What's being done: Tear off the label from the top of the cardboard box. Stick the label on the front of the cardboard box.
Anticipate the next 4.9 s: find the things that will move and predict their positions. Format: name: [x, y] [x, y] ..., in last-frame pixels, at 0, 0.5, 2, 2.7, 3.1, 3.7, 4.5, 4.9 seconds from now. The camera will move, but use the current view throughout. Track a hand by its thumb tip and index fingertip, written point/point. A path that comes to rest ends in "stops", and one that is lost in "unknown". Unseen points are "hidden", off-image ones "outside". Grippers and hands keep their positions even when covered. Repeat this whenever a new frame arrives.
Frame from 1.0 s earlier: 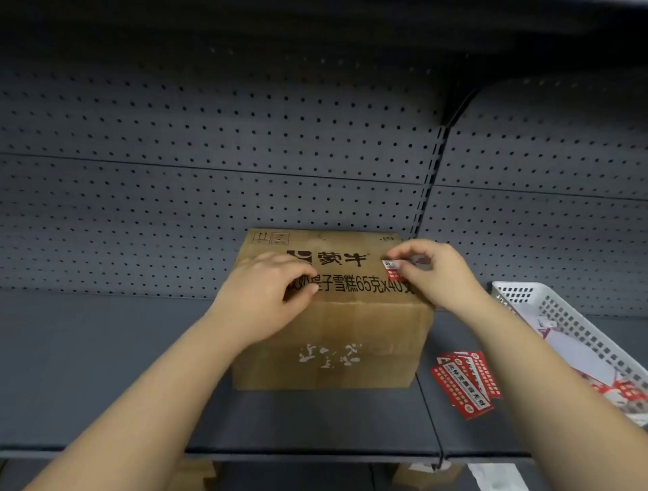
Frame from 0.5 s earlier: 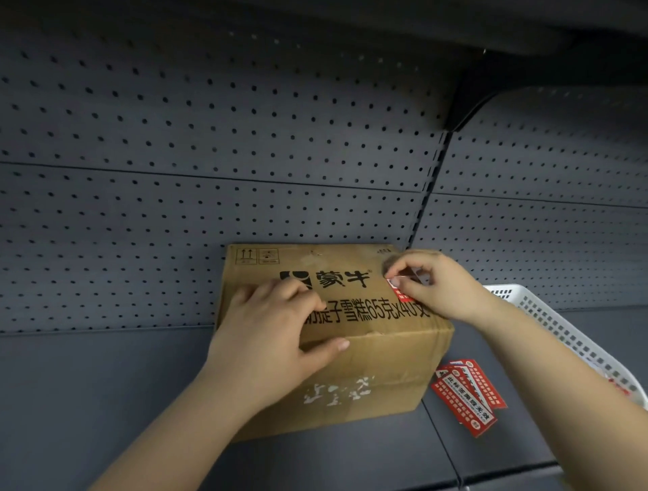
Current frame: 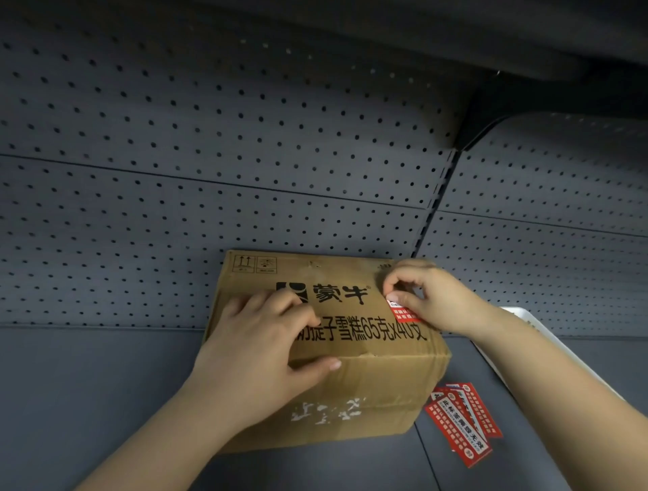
red and white label sticker: [407, 310] [412, 310] [524, 343] outside [342, 488] [338, 430] [332, 422] [330, 416]
left hand: [344, 358]/[321, 325] [346, 359]/[322, 323] [344, 365]/[329, 321] [366, 487]/outside [322, 462]/[308, 468] [318, 417]/[300, 412] [314, 411]/[292, 403] [309, 404]/[290, 394]
right hand: [387, 300]/[386, 297] [390, 300]/[386, 296] [529, 327]/[534, 328] outside/[335, 486] [362, 485]/[373, 485] [366, 422]/[359, 422] [359, 412]/[355, 408] [355, 402]/[355, 411]

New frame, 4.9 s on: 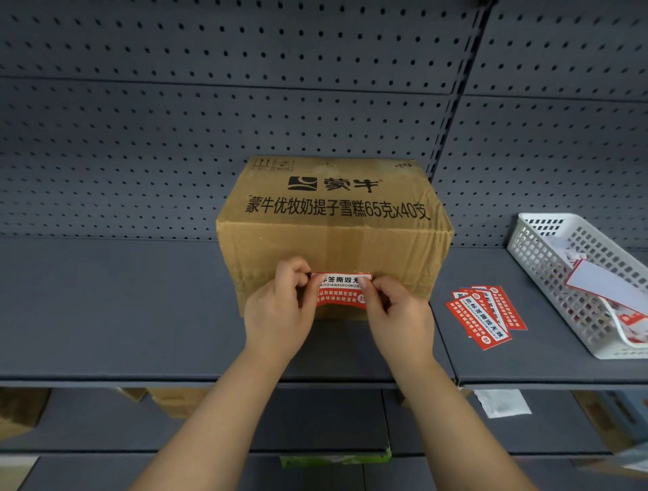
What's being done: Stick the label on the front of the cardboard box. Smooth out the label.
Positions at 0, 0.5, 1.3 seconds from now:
left hand: [322, 278]/[303, 268] [287, 272]/[270, 271] [328, 343]/[334, 293]
right hand: [365, 279]/[367, 292] [383, 280]/[389, 308] [359, 335]/[355, 288]

